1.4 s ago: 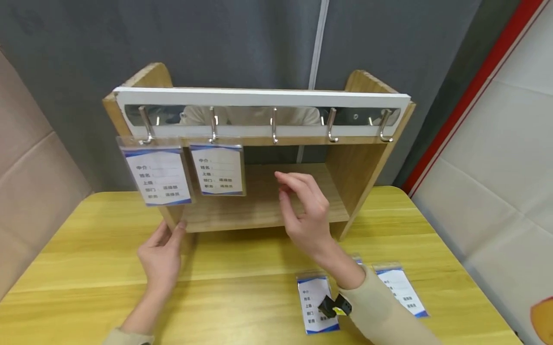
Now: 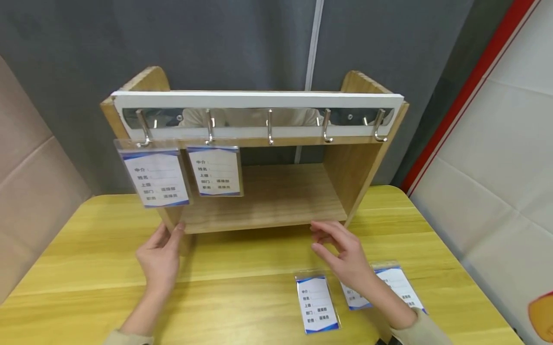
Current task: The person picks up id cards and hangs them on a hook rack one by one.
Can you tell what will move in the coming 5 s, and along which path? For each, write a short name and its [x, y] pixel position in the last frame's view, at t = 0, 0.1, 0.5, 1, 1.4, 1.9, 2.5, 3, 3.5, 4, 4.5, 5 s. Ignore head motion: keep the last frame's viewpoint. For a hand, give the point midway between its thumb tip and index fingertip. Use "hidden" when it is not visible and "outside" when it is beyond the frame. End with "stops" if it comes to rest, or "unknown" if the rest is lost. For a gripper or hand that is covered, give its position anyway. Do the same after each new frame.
right hand: [311, 237] [313, 239] [322, 246] [322, 252] [319, 260] [317, 274] [318, 282] [318, 281] [318, 284] [319, 285] [320, 284] [317, 274]

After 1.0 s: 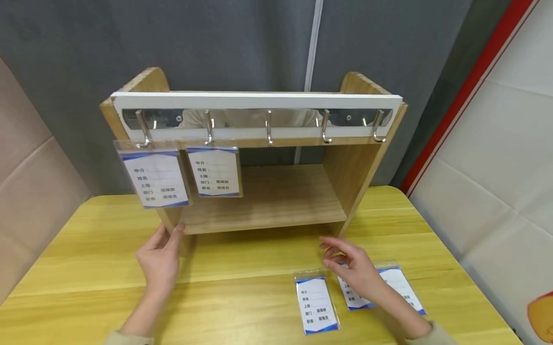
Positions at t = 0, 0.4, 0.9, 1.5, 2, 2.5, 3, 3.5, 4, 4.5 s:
white and blue ID card in clear sleeve: [315, 303] [315, 303] [315, 303] [317, 304] [317, 304] [316, 302] [317, 303] [317, 302] [312, 297] [309, 286]
right hand: [322, 252] [319, 261] [317, 275] [317, 283] [318, 282] [318, 285] [318, 285] [319, 284] [316, 274] [315, 265]

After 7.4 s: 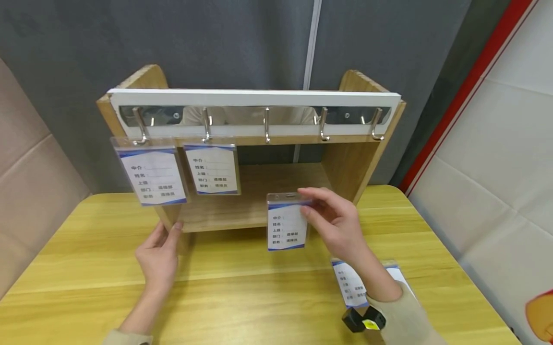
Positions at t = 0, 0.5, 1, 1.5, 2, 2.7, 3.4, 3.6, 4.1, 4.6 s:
white and blue ID card in clear sleeve: [287, 222] [280, 204] [273, 189] [269, 180] [269, 173] [268, 176] [267, 176] [267, 176] [267, 174] [267, 170]
right hand: [302, 203] [296, 185] [290, 171] [284, 161] [282, 148] [273, 148] [273, 147] [273, 147] [272, 146] [277, 148]

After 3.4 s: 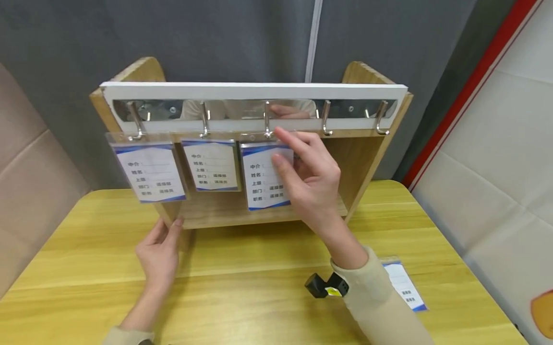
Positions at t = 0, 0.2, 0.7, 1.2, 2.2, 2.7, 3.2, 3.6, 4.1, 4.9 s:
right hand: [274, 143] [274, 142] [273, 142] [278, 144] [286, 154] [305, 171] [324, 198] [340, 217] [349, 234] [353, 245]

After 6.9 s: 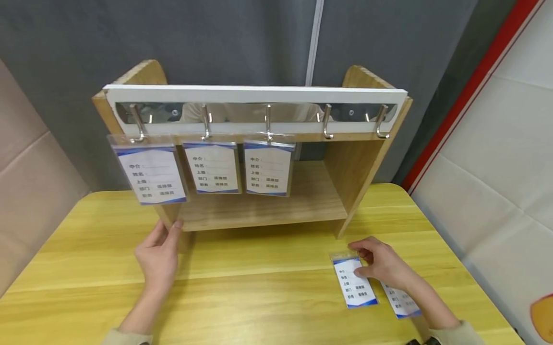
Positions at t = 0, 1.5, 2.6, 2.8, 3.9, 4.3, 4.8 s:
white and blue ID card in clear sleeve: [353, 280] [351, 277] [345, 268] [342, 264] [332, 230] [329, 218] [330, 201]
right hand: [352, 263] [354, 257] [350, 246] [349, 241] [348, 211] [347, 199] [350, 180]

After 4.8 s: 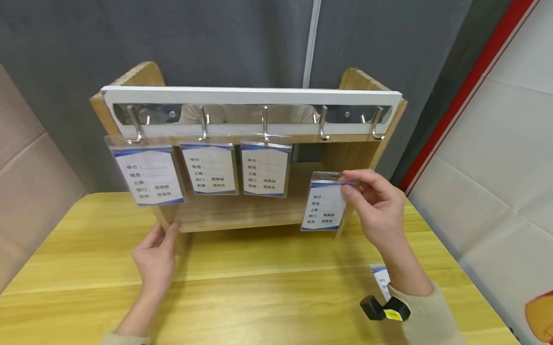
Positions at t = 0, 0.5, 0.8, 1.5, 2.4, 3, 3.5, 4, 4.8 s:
white and blue ID card in clear sleeve: [326, 201] [325, 189] [327, 182] [327, 171] [326, 175] [325, 174] [324, 174] [320, 173] [315, 167]
right hand: [346, 181] [343, 165] [348, 155] [338, 139] [338, 138] [337, 139] [336, 139] [331, 138] [338, 144]

